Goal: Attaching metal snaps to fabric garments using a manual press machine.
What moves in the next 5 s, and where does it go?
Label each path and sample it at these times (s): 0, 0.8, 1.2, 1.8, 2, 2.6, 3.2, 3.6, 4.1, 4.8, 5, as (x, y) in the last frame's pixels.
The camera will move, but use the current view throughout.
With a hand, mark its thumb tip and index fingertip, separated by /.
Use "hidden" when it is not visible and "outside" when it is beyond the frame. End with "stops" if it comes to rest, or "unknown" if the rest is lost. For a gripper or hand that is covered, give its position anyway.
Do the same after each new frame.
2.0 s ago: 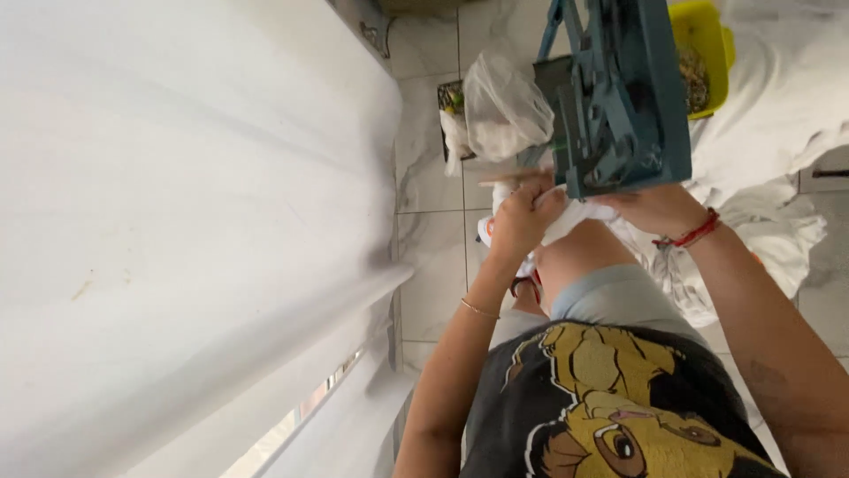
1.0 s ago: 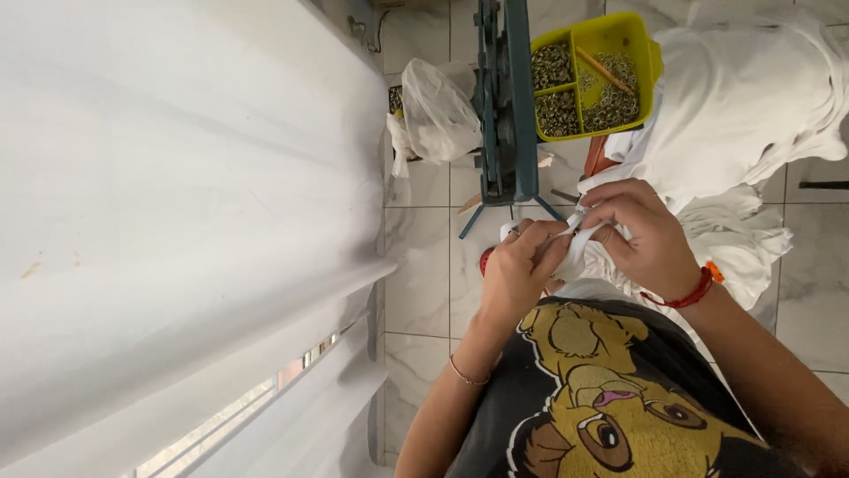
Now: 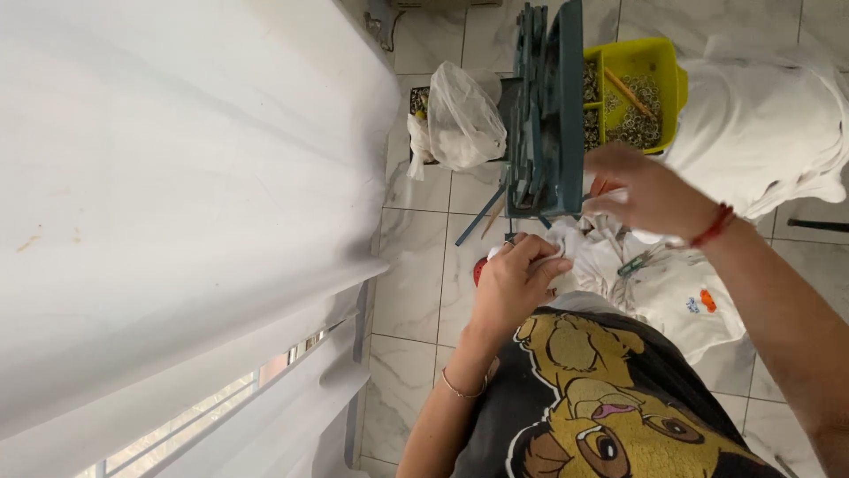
white baby garment with orange print: (557, 247) (541, 264) (544, 268) (541, 270) (538, 268) stops
left hand: (566, 265)/(551, 266) (539, 281)/(526, 279) (546, 287)/(534, 279) (540, 289)/(527, 282) (537, 289)/(522, 283) stops
right hand: (586, 211)/(572, 181) (568, 75)/(583, 66) (600, 60)/(617, 97) (538, 215)/(534, 197) (550, 219)/(542, 221) (613, 130)/(618, 131) (626, 121)/(624, 123) (621, 127)/(617, 129) (623, 129)/(632, 125) (636, 116)/(624, 116) (634, 120)/(624, 118)

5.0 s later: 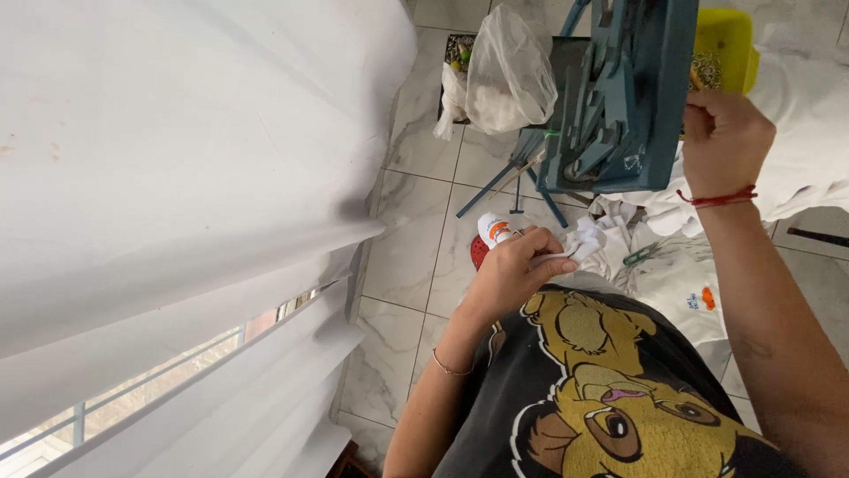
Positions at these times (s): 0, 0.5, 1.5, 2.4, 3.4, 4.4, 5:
white baby garment with orange print: (578, 243) (570, 244) (562, 253) (544, 308) (540, 300) (515, 296) (509, 293)
left hand: (572, 265)/(554, 259) (565, 267)/(552, 259) (509, 262)/(502, 243) (493, 347)/(508, 350) (544, 332)/(526, 345) (471, 356)/(482, 326) (446, 328)/(450, 321)
right hand: (699, 101)/(687, 96) (552, 175)/(565, 169) (617, 288)/(609, 256) (631, 371)/(611, 358) (623, 346)/(618, 349) (543, 353)/(516, 335) (543, 351)/(502, 332)

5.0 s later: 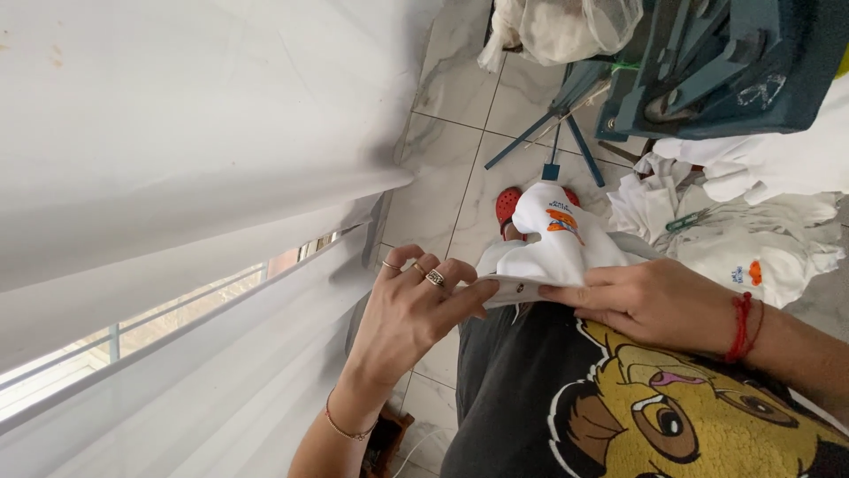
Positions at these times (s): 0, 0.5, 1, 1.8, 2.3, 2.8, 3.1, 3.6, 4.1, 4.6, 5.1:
white baby garment with orange print: (557, 252) (557, 255) (560, 246) (565, 242) (578, 243) (620, 167) (610, 158) (612, 152) (615, 162) (632, 222) (698, 221)
left hand: (484, 286)/(490, 279) (511, 322)/(510, 283) (558, 303)/(535, 304) (570, 293)/(553, 293) (574, 247)/(565, 241) (614, 138)/(607, 141) (609, 128)/(598, 128) (607, 124)/(595, 131) (603, 133)/(596, 136) (652, 206)/(662, 199) (722, 236)/(703, 217)
right hand: (584, 318)/(541, 294) (591, 313)/(547, 301) (578, 306)/(570, 300) (586, 308)/(582, 295) (601, 251)/(595, 252) (638, 114)/(646, 119) (641, 115)/(647, 105) (639, 127)/(649, 117) (630, 132)/(645, 120) (652, 225)/(665, 213) (721, 213)/(717, 215)

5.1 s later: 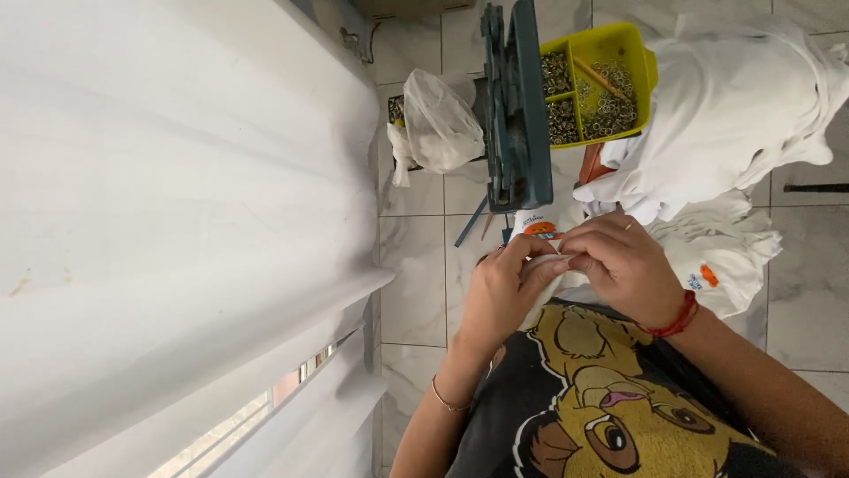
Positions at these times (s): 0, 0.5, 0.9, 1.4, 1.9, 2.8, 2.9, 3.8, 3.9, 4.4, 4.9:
white baby garment with orange print: (550, 259) (533, 244) (517, 242) (509, 246) (506, 251) (509, 259) (508, 258) (493, 256) (491, 256) (496, 259) (499, 290)
left hand: (564, 266)/(551, 255) (525, 262)/(527, 252) (515, 266)/(511, 255) (513, 267)/(511, 256) (516, 271)/(514, 260) (509, 276)/(507, 266) (506, 275)/(504, 265) (489, 276)/(486, 267) (483, 274)/(481, 265) (455, 290)/(462, 285) (482, 313)/(463, 334)
right hand: (566, 248)/(563, 250) (561, 71)/(559, 80) (539, 62)/(562, 66) (542, 193)/(552, 215) (525, 209)/(554, 227) (593, 97)/(597, 100) (598, 101)/(584, 78) (529, 192)/(525, 187) (535, 197)/(529, 192) (564, 239)/(546, 214) (590, 259)/(573, 248)

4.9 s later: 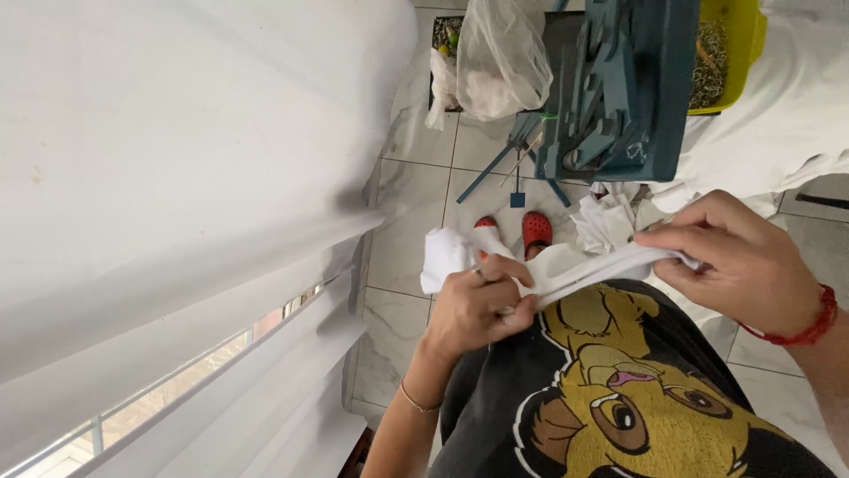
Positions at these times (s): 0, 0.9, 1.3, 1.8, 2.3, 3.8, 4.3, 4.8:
white baby garment with orange print: (550, 270) (567, 283) (565, 272) (560, 242) (559, 203) (569, 229) (641, 255) (642, 246)
left hand: (532, 294)/(506, 312) (573, 308)/(570, 304) (564, 275)/(558, 269) (548, 230)/(551, 225) (550, 171)/(544, 175) (564, 220)/(556, 210) (629, 260)/(632, 249) (645, 250)/(644, 247)
right hand: (658, 253)/(644, 237) (663, 293)/(640, 279) (575, 277)/(593, 273) (570, 227)/(567, 227) (570, 164)/(578, 169) (574, 220)/(578, 213) (649, 249)/(647, 250) (643, 245)/(646, 222)

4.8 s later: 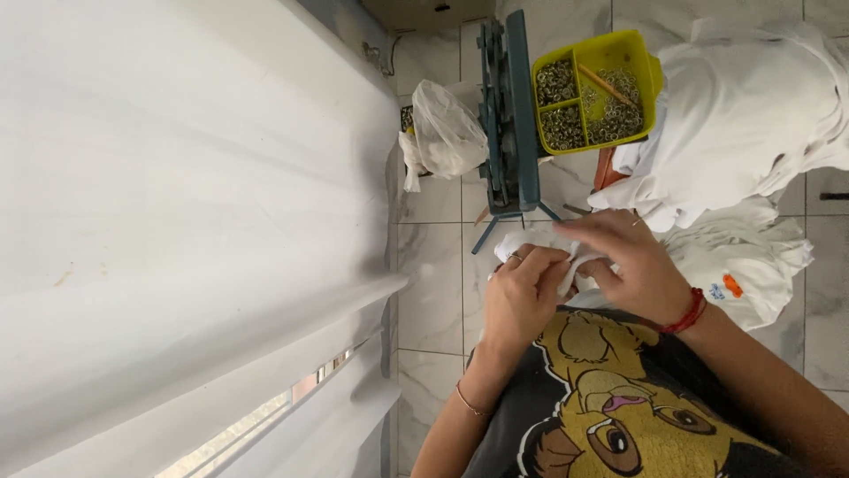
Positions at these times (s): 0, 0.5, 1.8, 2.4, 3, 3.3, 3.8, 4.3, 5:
white baby garment with orange print: (564, 259) (560, 263) (527, 256) (523, 248) (528, 241) (523, 251) (528, 267) stops
left hand: (564, 261)/(563, 259) (575, 258)/(552, 252) (531, 271)/(519, 264) (535, 263)/(523, 258) (530, 257)/(519, 254) (525, 266)/(516, 261) (524, 274)/(522, 263) (516, 272)/(519, 267) (508, 299)/(479, 281)
right hand: (570, 258)/(562, 239) (561, 243)/(563, 257) (536, 201)/(554, 201) (537, 211)/(559, 225) (594, 101)/(596, 116) (592, 110)/(602, 106) (610, 155)/(614, 152) (536, 213)/(544, 214) (586, 292)/(578, 282)

